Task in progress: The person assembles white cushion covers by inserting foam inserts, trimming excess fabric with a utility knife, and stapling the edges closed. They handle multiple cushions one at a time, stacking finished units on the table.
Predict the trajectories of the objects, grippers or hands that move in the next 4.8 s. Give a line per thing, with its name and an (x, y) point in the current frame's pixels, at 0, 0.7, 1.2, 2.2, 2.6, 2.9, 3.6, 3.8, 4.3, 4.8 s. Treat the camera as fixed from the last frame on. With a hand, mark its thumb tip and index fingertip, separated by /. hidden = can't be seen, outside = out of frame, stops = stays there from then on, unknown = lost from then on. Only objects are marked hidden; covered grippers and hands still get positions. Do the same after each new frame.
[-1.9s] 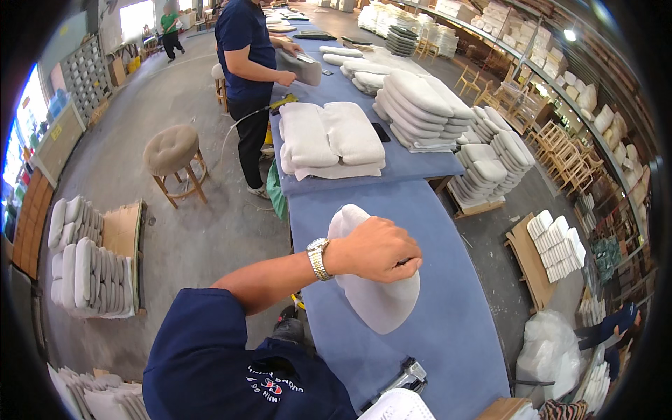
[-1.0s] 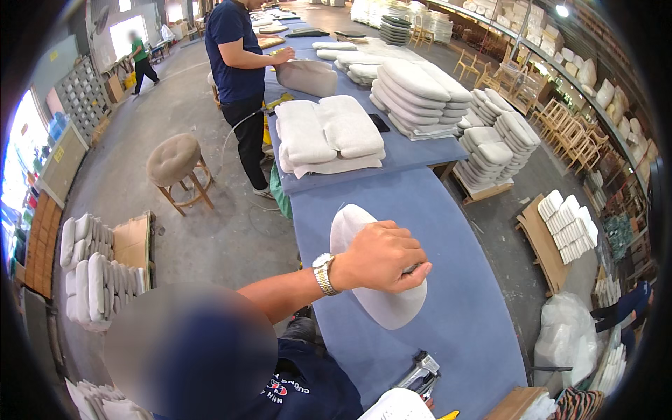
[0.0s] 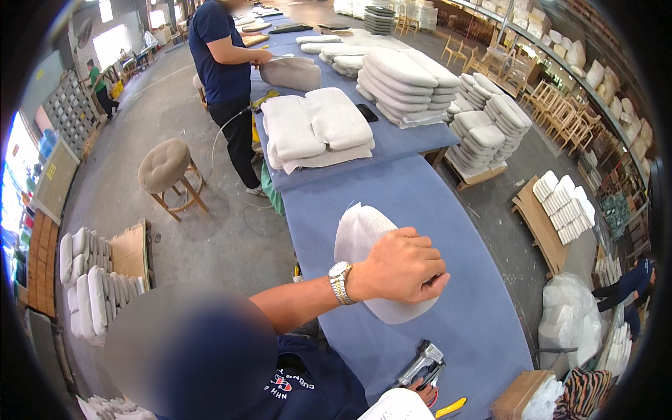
white fabric-covered cushion: (382, 265) (380, 256) (374, 259) (390, 282) (390, 280) (392, 281) (397, 280) (401, 284) stops
yellow and blue screwdriver: hidden hidden (449, 409) (521, 271) (523, 277) (524, 272) (556, 270) (464, 248) (526, 242) (494, 269)
left hand: (442, 276)/(427, 274) (419, 231)/(410, 227) (413, 233)/(404, 233) (393, 281)/(401, 242) (381, 278)/(392, 239) (384, 280)/(395, 242) (394, 283)/(401, 244) (396, 287)/(406, 249) (401, 284)/(410, 244) (391, 275)/(403, 236)
right hand: (425, 380)/(435, 385) (428, 383)/(437, 387) (449, 384)/(449, 383) (520, 269)/(511, 249) (527, 273)/(520, 251) (506, 257)/(493, 235) (562, 264)/(544, 242) (439, 258)/(448, 245) (510, 246)/(494, 220) (480, 269)/(482, 261)

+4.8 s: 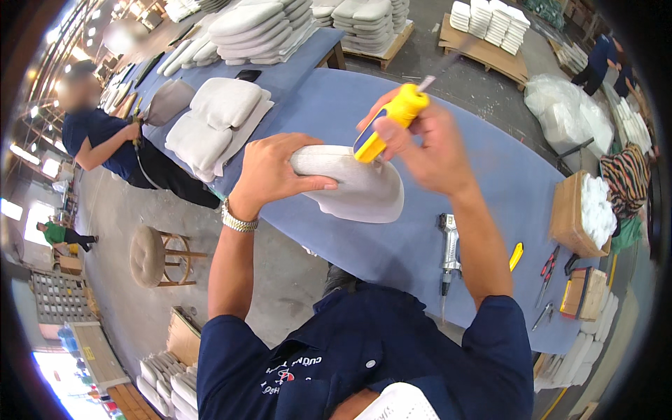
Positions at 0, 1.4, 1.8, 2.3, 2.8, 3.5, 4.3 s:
white fabric-covered cushion: (352, 185) (310, 195) (321, 186) (313, 183) (321, 156) (330, 181) (340, 208)
left hand: (332, 189)/(317, 148) (298, 202)/(277, 171) (332, 169)/(295, 152) (330, 145)/(293, 144) (334, 172)/(311, 136) (288, 249)/(286, 247) (279, 189)/(277, 173)
right hand: (383, 121)/(383, 112) (477, 213)/(482, 208) (328, 117)/(320, 90) (277, 108)/(294, 100) (317, 88)/(328, 98) (296, 106)/(312, 108) (392, 179)/(404, 193)

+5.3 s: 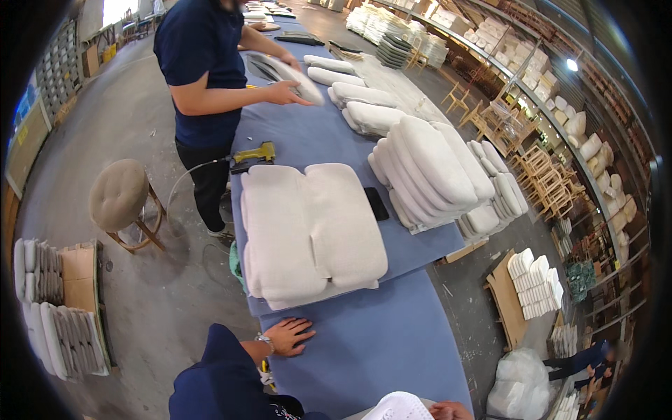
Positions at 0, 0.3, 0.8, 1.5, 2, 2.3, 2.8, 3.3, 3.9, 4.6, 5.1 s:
white fabric-covered cushion: (424, 407) (411, 419) outside outside outside outside (343, 381) (351, 376) (338, 374) (377, 411) (374, 399)
left hand: (301, 346)/(312, 331) (297, 346)/(309, 332) (295, 349)/(307, 334) (364, 401)/(373, 380) outside outside (339, 397)/(347, 377) (379, 390)/(389, 364) (273, 384)/(288, 362) outside/(443, 397) (398, 402)/(418, 368)
right hand: (445, 408)/(438, 404) outside/(460, 414) outside/(468, 414) outside outside outside outside outside outside outside/(445, 408) (420, 373)/(408, 367)

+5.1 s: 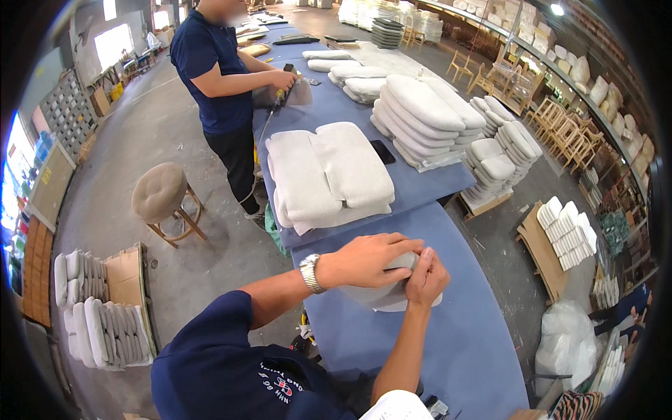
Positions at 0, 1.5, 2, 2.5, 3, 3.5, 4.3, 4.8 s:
white fabric-covered cushion: (386, 283) (388, 366) (371, 380) (389, 382) (386, 349) (379, 343) (366, 349) (363, 364)
left hand: (406, 278)/(420, 240) (396, 393)/(415, 383) (411, 335)/(397, 346) (381, 328)/(371, 336) (326, 309)/(317, 306) (321, 325)/(322, 337) (369, 331)/(381, 314) (419, 377)/(435, 362)
right hand: (425, 251)/(416, 253) outside/(455, 409) (402, 401)/(409, 389) (451, 403)/(453, 390) (455, 373)/(449, 361) (427, 340)/(457, 337) (428, 345)/(427, 352) (440, 359)/(436, 353)

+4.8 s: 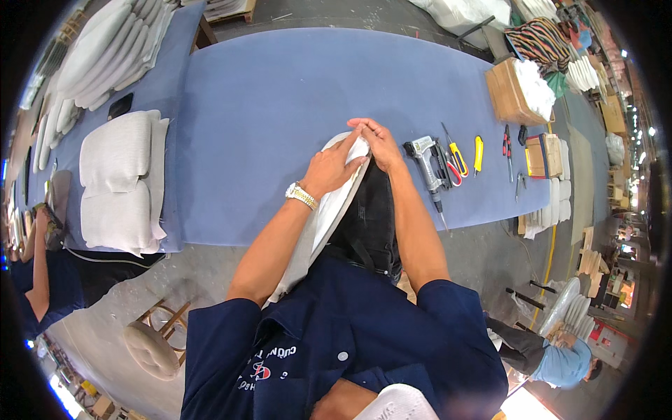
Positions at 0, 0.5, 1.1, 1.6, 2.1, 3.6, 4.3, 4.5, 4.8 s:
white fabric-covered cushion: (320, 212) (327, 216) (324, 214) (320, 212) (279, 187) (277, 188) (283, 205) stops
left hand: (365, 160)/(358, 131) (363, 155)/(359, 145) (367, 149)/(363, 140) (363, 143)/(359, 138) (215, 226)/(218, 204) (235, 237)/(218, 223) (219, 246)/(217, 230) stops
right hand: (358, 123)/(349, 124) (372, 146)/(368, 134) (373, 144)/(371, 137) (369, 139)/(371, 135) (334, 118)/(342, 114) (222, 226)/(223, 214) (224, 240)/(222, 233) (219, 241)/(217, 234) (218, 240)/(216, 235)

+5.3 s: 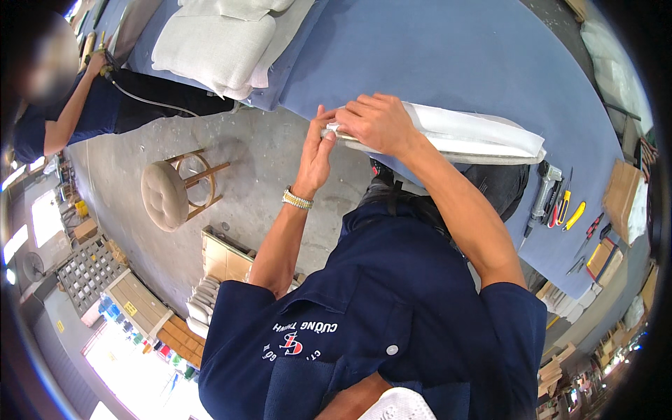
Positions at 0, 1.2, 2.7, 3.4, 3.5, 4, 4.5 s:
white fabric-covered cushion: (437, 133) (438, 116) (438, 133) (436, 134) (437, 133) (438, 132) (450, 124)
left hand: (331, 132)/(336, 117) (343, 133)/(333, 114) (332, 130)/(332, 115) (331, 132)/(334, 116) (331, 131)/(334, 116) (334, 131)/(335, 112) (360, 129)/(354, 101)
right hand: (341, 130)/(348, 121) (343, 115)/(346, 113) (347, 122)/(342, 115) (342, 128)/(340, 118) (342, 126)/(340, 118) (343, 126)/(339, 116) (373, 111)/(368, 99)

